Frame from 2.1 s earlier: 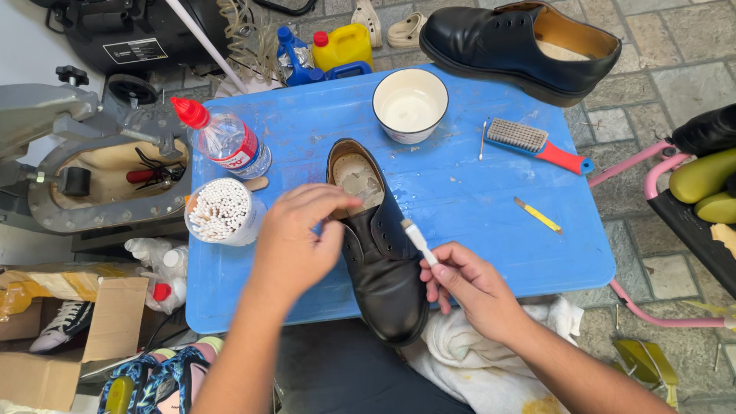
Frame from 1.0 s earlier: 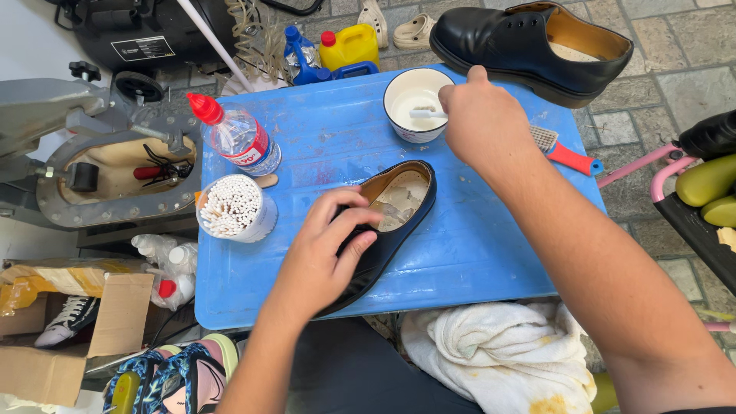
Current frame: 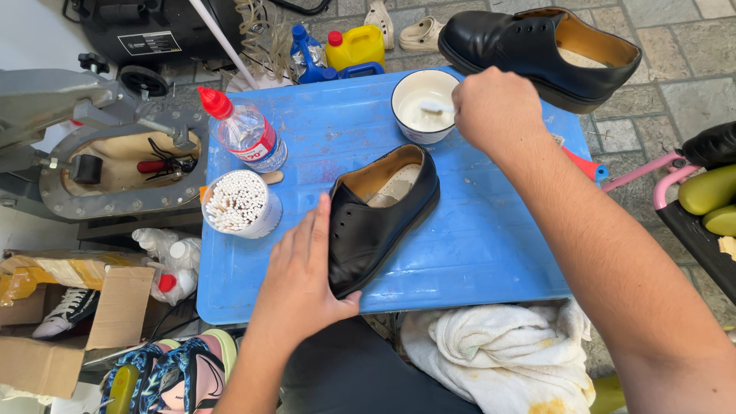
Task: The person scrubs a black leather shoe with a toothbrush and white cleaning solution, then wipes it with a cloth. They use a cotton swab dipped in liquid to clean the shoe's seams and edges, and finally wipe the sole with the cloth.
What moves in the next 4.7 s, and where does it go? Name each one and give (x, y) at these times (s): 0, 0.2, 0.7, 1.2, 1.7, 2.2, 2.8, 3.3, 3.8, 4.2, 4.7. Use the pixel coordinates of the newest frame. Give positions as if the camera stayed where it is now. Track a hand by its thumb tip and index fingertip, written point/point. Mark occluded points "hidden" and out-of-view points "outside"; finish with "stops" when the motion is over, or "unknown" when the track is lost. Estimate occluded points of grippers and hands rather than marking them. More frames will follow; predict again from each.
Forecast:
white toothbrush: (442, 108) (438, 106) (441, 103) (457, 106) (455, 189) (413, 225) (439, 201) (464, 197) (430, 219) (455, 201) (389, 245)
left hand: (357, 300)/(320, 196) (355, 306)/(327, 193) (356, 301)/(338, 189) (366, 306)/(332, 189) (366, 292)/(320, 198) (373, 293)/(321, 204) (372, 297)/(323, 212) (374, 296)/(327, 214) (373, 289)/(326, 205) stops
right hand: (471, 109)/(464, 111) (466, 108)/(463, 106) (467, 108)/(462, 108) (468, 127)/(473, 115) (470, 218)/(467, 199) (437, 261)/(428, 241) (457, 230)/(449, 211) (470, 222)/(469, 206) (440, 245)/(438, 236) (462, 228)/(461, 217) (410, 275)/(405, 265)

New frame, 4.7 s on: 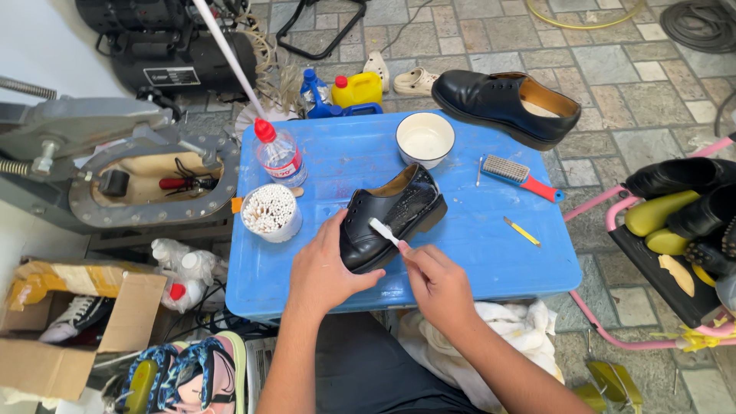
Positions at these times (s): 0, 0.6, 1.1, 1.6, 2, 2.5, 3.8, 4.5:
white toothbrush: (393, 239) (443, 212) (403, 245) (434, 209) (454, 189) (413, 232) (387, 210) (386, 244)
left hand: (380, 273)/(340, 207) (380, 271)/(336, 204) (380, 271)/(337, 205) (388, 280)/(344, 216) (387, 283)/(345, 219) (388, 279)/(342, 216) (396, 281)/(333, 213) (393, 282)/(328, 204)
right hand: (409, 263)/(405, 255) (448, 233)/(447, 225) (414, 265)/(413, 261) (446, 229)/(443, 223) (461, 210)/(462, 197) (427, 258)/(419, 238) (409, 234)/(399, 217) (410, 262)/(402, 252)

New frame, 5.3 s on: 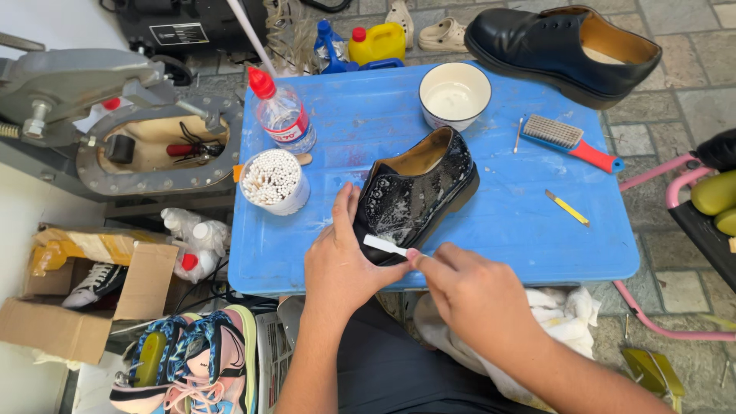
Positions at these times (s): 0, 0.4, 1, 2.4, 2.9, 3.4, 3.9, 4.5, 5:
black leather shoe: (414, 193) (414, 191) (412, 193) (407, 189) (398, 185) (398, 186) (400, 189) (403, 206) (398, 209)
white toothbrush: (398, 250) (419, 247) (483, 168) (456, 184) (401, 208) (408, 193) (459, 150) (461, 96) (469, 92)
left hand: (414, 259)/(341, 179) (409, 260)/(343, 178) (407, 261)/(345, 183) (405, 255)/(339, 178) (418, 248)/(343, 195) (419, 247)/(345, 198) (420, 252)/(354, 198) (402, 231)/(372, 191) (399, 182)/(388, 175)
right hand: (426, 274)/(414, 257) (437, 270)/(430, 256) (491, 188)/(490, 175) (469, 209)/(465, 200) (431, 227)/(420, 205) (426, 224)/(413, 204) (471, 174)/(469, 164) (480, 95)/(476, 95) (489, 103)/(482, 96)

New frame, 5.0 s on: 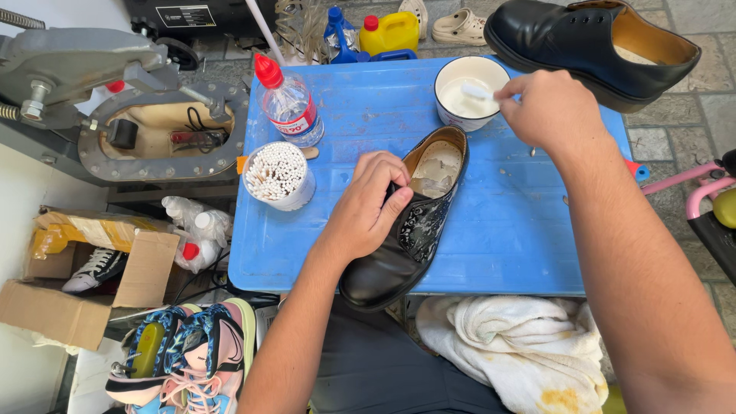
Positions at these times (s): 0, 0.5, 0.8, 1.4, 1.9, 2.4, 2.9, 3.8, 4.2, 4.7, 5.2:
black leather shoe: (408, 221) (396, 202) (396, 202) (401, 201) (402, 202) (402, 202) (401, 202) (397, 197) stops
white toothbrush: (488, 94) (484, 97) (492, 89) (442, 245) (447, 227) (430, 274) (442, 266) (438, 261) (441, 266) (448, 265) (441, 265)
left hand: (411, 192)/(399, 184) (389, 166)/(381, 171) (400, 165)/(388, 173) (399, 158)/(387, 172) (401, 179)/(391, 172) (403, 177)/(391, 174) (395, 170)/(389, 174) (373, 177)/(360, 174) (364, 164)/(356, 176) (362, 164)/(354, 178) (356, 162)/(351, 176)
right hand: (509, 108)/(501, 100) (507, 106)/(496, 100) (509, 102)/(503, 91) (467, 251)/(463, 245) (469, 242)/(460, 234) (457, 277)/(450, 271) (462, 279)/(459, 272) (460, 272)/(451, 265) stops

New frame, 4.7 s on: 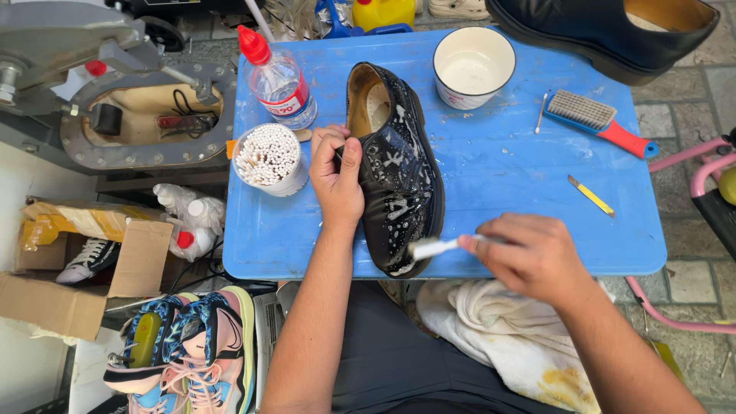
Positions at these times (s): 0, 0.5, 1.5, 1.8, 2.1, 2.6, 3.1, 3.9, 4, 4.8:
white toothbrush: (449, 245) (441, 245) (437, 204) (431, 213) (419, 173) (413, 167) (436, 198) (442, 233) (438, 256) (438, 166)
left hand: (357, 141)/(349, 157) (351, 140)/(346, 155) (366, 144)/(363, 146) (370, 143)/(364, 144) (376, 141)/(370, 139) (358, 138)/(364, 140) (375, 138)/(376, 135) (388, 142)/(386, 140) (386, 142)/(385, 141) (360, 142)/(366, 147)
right hand: (469, 252)/(460, 247) (463, 251)/(456, 243) (459, 216)/(458, 211) (462, 221)/(455, 214) (446, 186)/(442, 180) (438, 178)/(434, 173) (459, 202)/(463, 200) (468, 239)/(469, 236) (462, 255)/(466, 252) (452, 180)/(452, 173)

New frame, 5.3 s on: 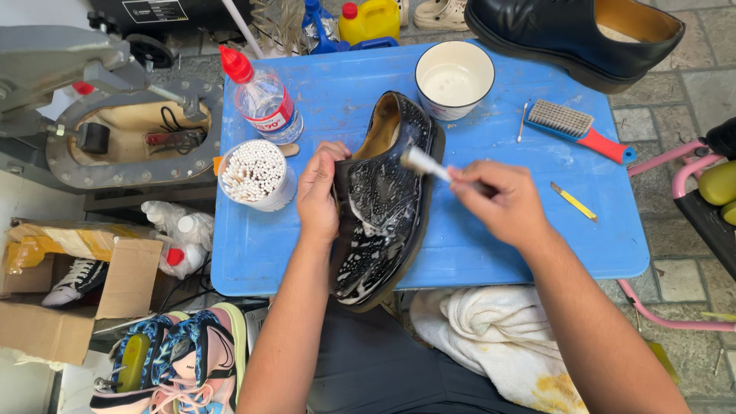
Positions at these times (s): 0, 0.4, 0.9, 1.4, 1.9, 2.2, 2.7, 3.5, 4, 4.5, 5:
white toothbrush: (440, 171) (424, 176) (473, 74) (470, 80) (431, 136) (437, 125) (433, 159) (418, 115) (420, 179) (439, 167) (441, 180)
right hand: (456, 184)/(455, 178) (450, 182)/(448, 174) (491, 95)/(491, 86) (491, 89)/(488, 81) (449, 149)/(446, 143) (450, 144)/(450, 135) (450, 175)/(448, 168) (436, 131)/(433, 119) (441, 195)/(441, 189) (453, 191)/(452, 184) (455, 207)/(456, 200)

